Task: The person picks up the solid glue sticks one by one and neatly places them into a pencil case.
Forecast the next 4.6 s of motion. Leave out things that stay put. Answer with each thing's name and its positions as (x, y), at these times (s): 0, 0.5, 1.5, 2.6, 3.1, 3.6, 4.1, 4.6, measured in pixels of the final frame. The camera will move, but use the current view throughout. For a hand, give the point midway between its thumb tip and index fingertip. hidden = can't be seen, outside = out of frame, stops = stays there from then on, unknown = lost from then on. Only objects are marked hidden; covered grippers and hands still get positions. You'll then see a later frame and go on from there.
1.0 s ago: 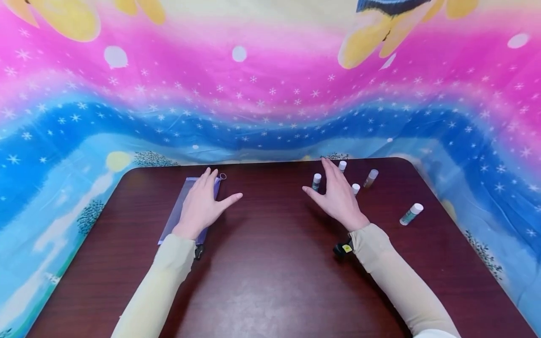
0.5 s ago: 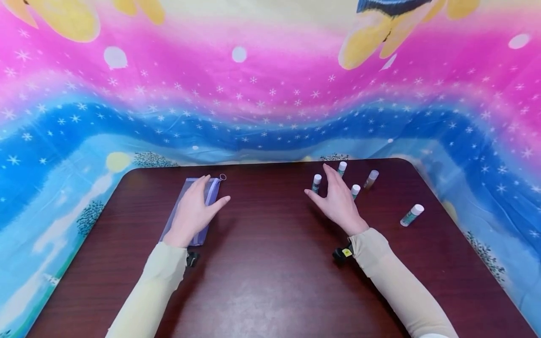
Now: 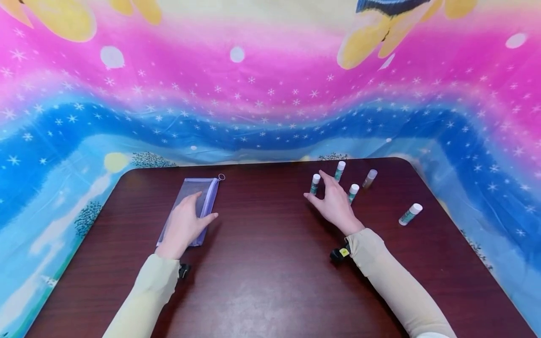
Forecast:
purple mesh pencil case: (191, 208) (190, 208) (194, 206) (212, 208) (218, 209) (225, 209) (230, 208) (235, 207)
left hand: (210, 203) (203, 212) (202, 210) (219, 209) (225, 209) (230, 209) (234, 207) (240, 207)

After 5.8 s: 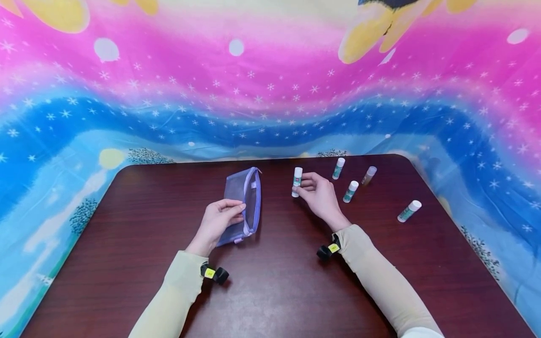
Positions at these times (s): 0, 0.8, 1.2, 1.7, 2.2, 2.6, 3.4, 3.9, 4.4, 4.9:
white and green glue stick: (297, 182) (277, 185) (271, 186) (266, 189) (263, 191) (231, 197) stops
right hand: (299, 183) (279, 185) (273, 186) (267, 189) (265, 191) (266, 191) (269, 186) (272, 182) (285, 176) (301, 172)

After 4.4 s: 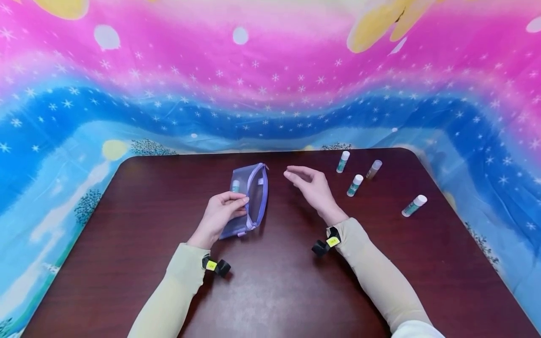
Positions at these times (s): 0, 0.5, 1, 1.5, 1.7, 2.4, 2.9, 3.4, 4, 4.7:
right hand: (289, 170) (305, 166) (320, 163) (337, 159) (344, 158) (360, 158) (361, 167) (358, 178) (357, 186) (356, 188)

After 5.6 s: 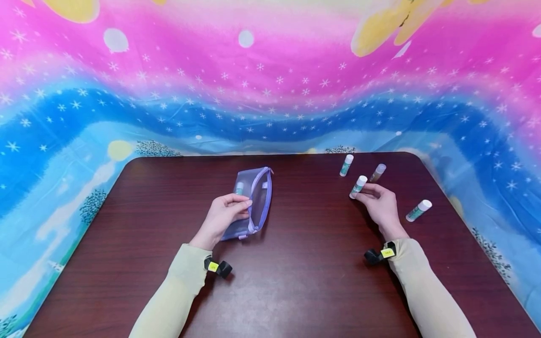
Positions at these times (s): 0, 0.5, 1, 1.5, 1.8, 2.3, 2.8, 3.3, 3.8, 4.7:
white and green glue stick: (358, 187) (359, 187) (357, 185) (355, 183) (352, 179) (350, 176) (347, 174) (340, 173) (333, 172) (317, 176)
right hand: (360, 190) (360, 189) (359, 188) (357, 186) (354, 182) (352, 179) (349, 177) (344, 177) (337, 176) (320, 179)

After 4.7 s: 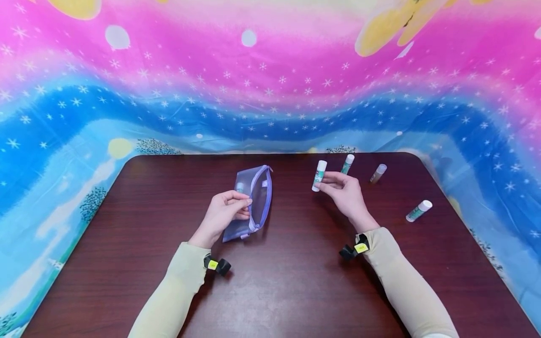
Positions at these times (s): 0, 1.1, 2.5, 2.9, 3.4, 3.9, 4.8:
white and green glue stick: (319, 176) (296, 186) (281, 190) (279, 189) (274, 189) (271, 191) (245, 191)
right hand: (321, 179) (299, 189) (284, 193) (282, 193) (276, 191) stops

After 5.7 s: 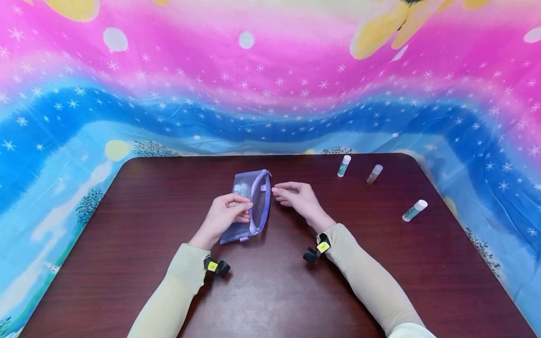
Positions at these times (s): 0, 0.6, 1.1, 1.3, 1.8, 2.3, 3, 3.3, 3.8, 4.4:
right hand: (276, 188) (288, 184) (305, 172) (312, 168) (329, 159) (347, 152) (356, 152) (356, 156) (352, 161) (348, 164)

